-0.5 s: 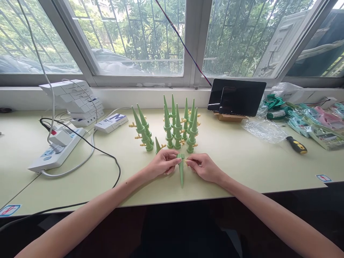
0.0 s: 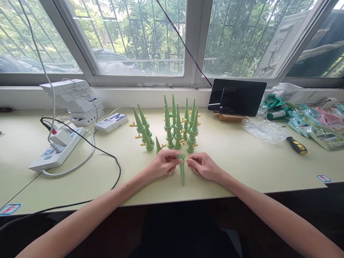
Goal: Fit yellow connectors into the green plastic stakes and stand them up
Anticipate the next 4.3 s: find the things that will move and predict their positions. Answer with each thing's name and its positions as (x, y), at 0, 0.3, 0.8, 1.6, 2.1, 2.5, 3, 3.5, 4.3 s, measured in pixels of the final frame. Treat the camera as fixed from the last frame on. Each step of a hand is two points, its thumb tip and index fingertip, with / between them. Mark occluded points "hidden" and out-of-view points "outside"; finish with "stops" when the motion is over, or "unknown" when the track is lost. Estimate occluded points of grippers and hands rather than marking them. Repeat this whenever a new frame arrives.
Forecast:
left hand: (183, 161)/(183, 161) (183, 159)/(183, 163) (183, 160)/(183, 161) (183, 160)/(184, 160) (183, 159)/(183, 160) (183, 159)/(183, 160) (183, 159)/(182, 156) (180, 157)/(179, 158) (172, 148)/(167, 157)
right hand: (187, 160)/(194, 169) (186, 161)/(193, 169) (186, 160)/(193, 169) (186, 160)/(193, 169) (186, 160)/(192, 168) (187, 160)/(193, 168) (186, 160)/(189, 168) (192, 154)/(194, 162) (195, 154)/(195, 162)

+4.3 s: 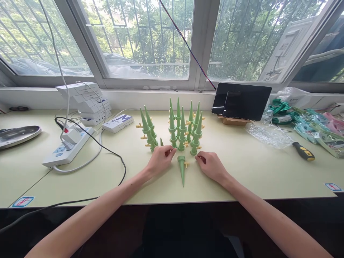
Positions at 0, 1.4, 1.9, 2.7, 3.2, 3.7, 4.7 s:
yellow connector valve: (187, 165) (187, 165) (187, 165) (187, 165) (186, 165) (185, 164) (186, 157)
left hand: (176, 150)/(171, 158) (177, 151)/(174, 160) (177, 151)/(173, 160) (180, 152)/(178, 157) (184, 162)/(180, 161) (182, 158)/(180, 159) (180, 154)/(178, 155)
right hand: (198, 156)/(198, 164) (196, 159)/(189, 145) (195, 158)/(189, 149) (190, 155)/(191, 159) (193, 159)/(193, 161) (191, 159)/(192, 160) (192, 158)/(190, 160)

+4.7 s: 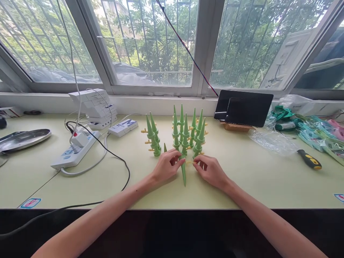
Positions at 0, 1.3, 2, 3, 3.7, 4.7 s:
right hand: (195, 163)/(194, 165) (193, 165)/(192, 165) (194, 162)/(195, 170) (193, 164)/(193, 165) (193, 165)/(194, 166) (194, 164)/(197, 172)

